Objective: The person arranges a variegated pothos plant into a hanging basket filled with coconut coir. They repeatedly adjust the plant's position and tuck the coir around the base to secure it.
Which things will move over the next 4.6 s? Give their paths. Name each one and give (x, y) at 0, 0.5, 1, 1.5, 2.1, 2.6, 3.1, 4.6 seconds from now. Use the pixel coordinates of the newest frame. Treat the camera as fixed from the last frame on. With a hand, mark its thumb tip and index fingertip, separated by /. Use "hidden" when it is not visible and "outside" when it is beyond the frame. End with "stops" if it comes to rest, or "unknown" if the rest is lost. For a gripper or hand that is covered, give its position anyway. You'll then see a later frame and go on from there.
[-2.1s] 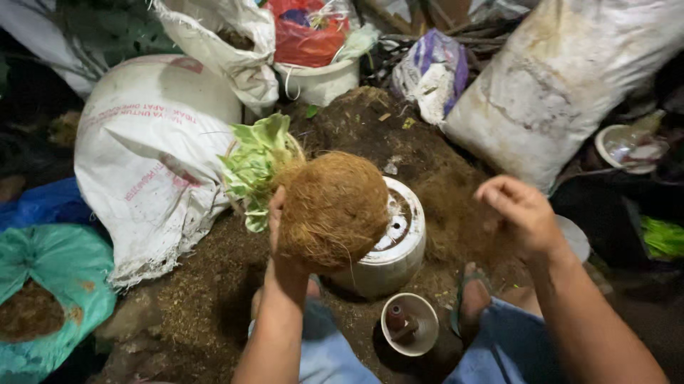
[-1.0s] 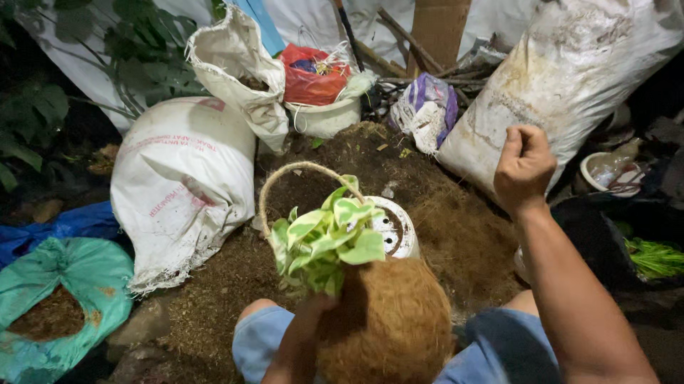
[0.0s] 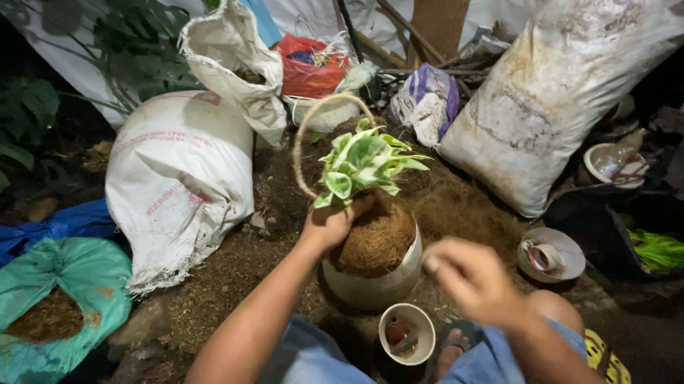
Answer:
coir ball planter with variegated pothos and rope handle: (368, 213) (377, 239) (355, 228) (358, 270) (354, 248) (311, 235) (345, 261) (347, 262)
left hand: (370, 198)/(366, 189) (359, 237)/(369, 214) (326, 231)/(342, 222) (321, 259)/(347, 250) (326, 257)/(338, 245) (272, 238)/(308, 221) (309, 245)/(335, 240) (314, 260)/(333, 249)
right hand: (429, 264)/(422, 257) (474, 192)/(476, 190) (389, 347)/(383, 337) (391, 219)/(387, 212) (431, 229)/(418, 219) (364, 336)/(358, 330) (383, 207)/(381, 203) (382, 212)/(378, 206)

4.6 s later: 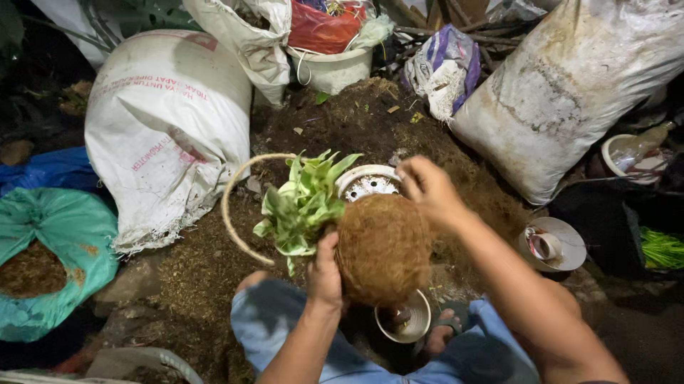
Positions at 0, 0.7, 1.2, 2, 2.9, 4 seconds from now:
coir ball planter with variegated pothos and rope handle: (361, 235) (363, 252) (386, 257) (328, 216) (342, 265) (335, 241)
left hand: (326, 231)/(346, 220) (323, 231)/(335, 215) (350, 262)/(362, 237) (301, 207)/(334, 196) (294, 238)/(308, 210) (294, 235)/(309, 208)
right hand: (402, 185)/(398, 178) (436, 196)/(427, 191) (448, 186)/(441, 186) (375, 313)/(370, 305) (358, 287)/(356, 285) (362, 343)/(363, 341)

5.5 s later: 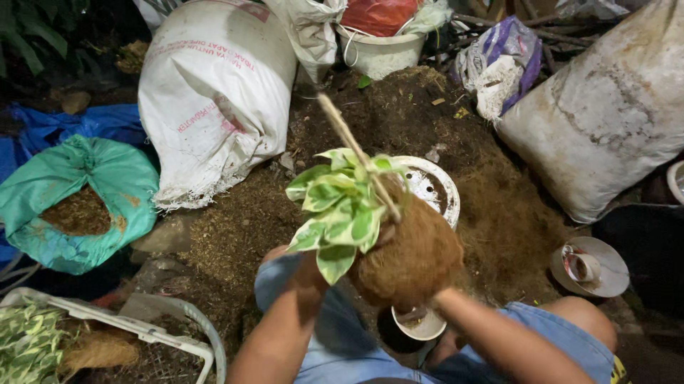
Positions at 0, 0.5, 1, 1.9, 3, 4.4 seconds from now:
coir ball planter with variegated pothos and rope handle: (389, 237) (391, 244) (374, 215) (370, 230) (382, 280) (393, 250)
left hand: (355, 214)/(375, 195) (365, 224)/(384, 206) (356, 193)/(376, 177) (325, 198)/(358, 187) (354, 293)/(371, 249) (386, 251)/(396, 220)
right hand: (386, 256)/(385, 255) (434, 198)/(426, 185) (397, 307)/(394, 296) (418, 317)/(410, 302) (436, 227)/(438, 222) (424, 199)/(417, 195)

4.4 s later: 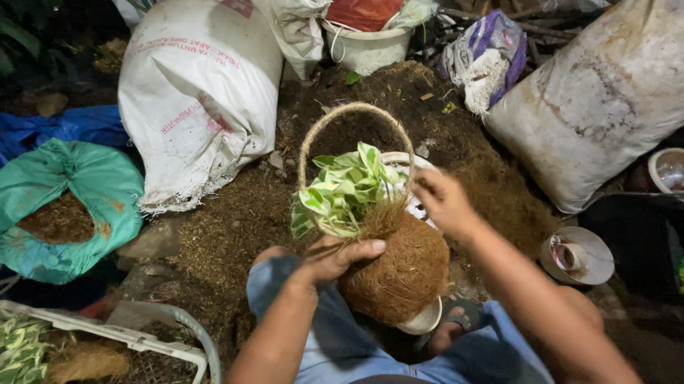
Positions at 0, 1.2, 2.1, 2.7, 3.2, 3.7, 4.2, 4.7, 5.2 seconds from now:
coir ball planter with variegated pothos and rope handle: (385, 245) (377, 224) (378, 220) (399, 249) (384, 245) (394, 236) (389, 250) (389, 237) (396, 268)
left hand: (378, 247)/(388, 217) (382, 229)/(391, 210) (391, 219)/(378, 210) (387, 245)/(396, 224) (392, 251)/(404, 236) (363, 221)/(377, 212) (380, 250)/(389, 236) (378, 236)/(382, 219) (371, 261)/(383, 238)
right hand: (414, 196)/(408, 192) (396, 314)/(388, 302) (405, 293)/(394, 274) (399, 274)/(396, 266) (434, 265)/(422, 243) (401, 296)/(401, 276) (435, 219)/(428, 210) (401, 339)/(406, 339) (415, 238)/(409, 227)

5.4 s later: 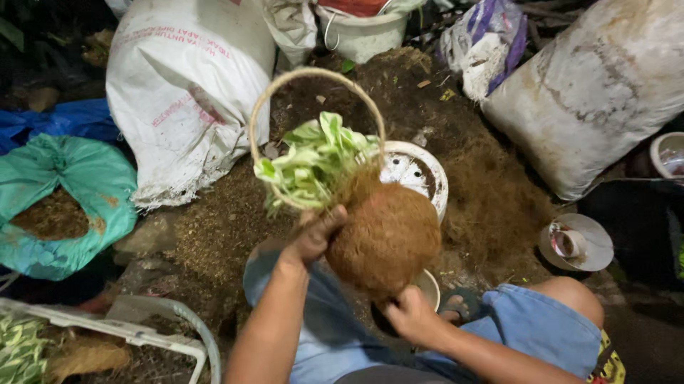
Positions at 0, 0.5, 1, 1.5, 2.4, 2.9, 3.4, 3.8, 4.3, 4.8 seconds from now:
coir ball planter with variegated pothos and rope handle: (370, 217) (387, 248) (373, 223) (392, 252) (373, 218) (382, 225) (362, 201) (379, 227) (372, 253) (348, 193)
left hand: (342, 212)/(353, 185) (358, 230)/(373, 235) (346, 209)/(362, 214) (370, 251)/(374, 225) (344, 221)/(356, 202) (368, 221)/(375, 205) (362, 190)/(358, 186) (362, 209)/(376, 202) (338, 237)/(365, 217) (326, 169)/(349, 179)
right hand: (386, 302)/(379, 292) (420, 203)/(417, 198) (407, 344)/(403, 338) (417, 208)/(408, 200) (386, 253)/(384, 251) (419, 190)/(410, 179) (390, 293)/(382, 278) (395, 197)/(388, 195) (390, 231)/(386, 224) (397, 311)/(384, 294)

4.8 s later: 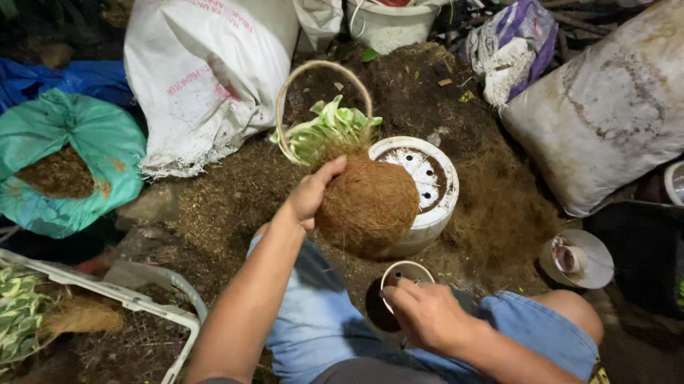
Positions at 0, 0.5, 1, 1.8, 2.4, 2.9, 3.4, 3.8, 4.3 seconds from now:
coir ball planter with variegated pothos and rope handle: (360, 186) (381, 222) (376, 218) (392, 226) (384, 214) (388, 216) (392, 228) (380, 207) (396, 225)
left hand: (342, 159)/(362, 172) (361, 192)/(378, 203) (366, 193)/(378, 206) (384, 206)/(395, 208) (378, 197)/(383, 197) (377, 197)/(387, 198) (387, 210)/(392, 211) (369, 185)/(382, 195) (379, 197)/(393, 207)
right hand: (398, 307)/(387, 289) (399, 234)/(394, 212) (437, 226)/(427, 210) (437, 206)/(427, 196) (433, 287)/(423, 265) (387, 291)/(389, 280) (429, 203)/(423, 196) (390, 312)/(385, 297) (412, 215)/(405, 212)

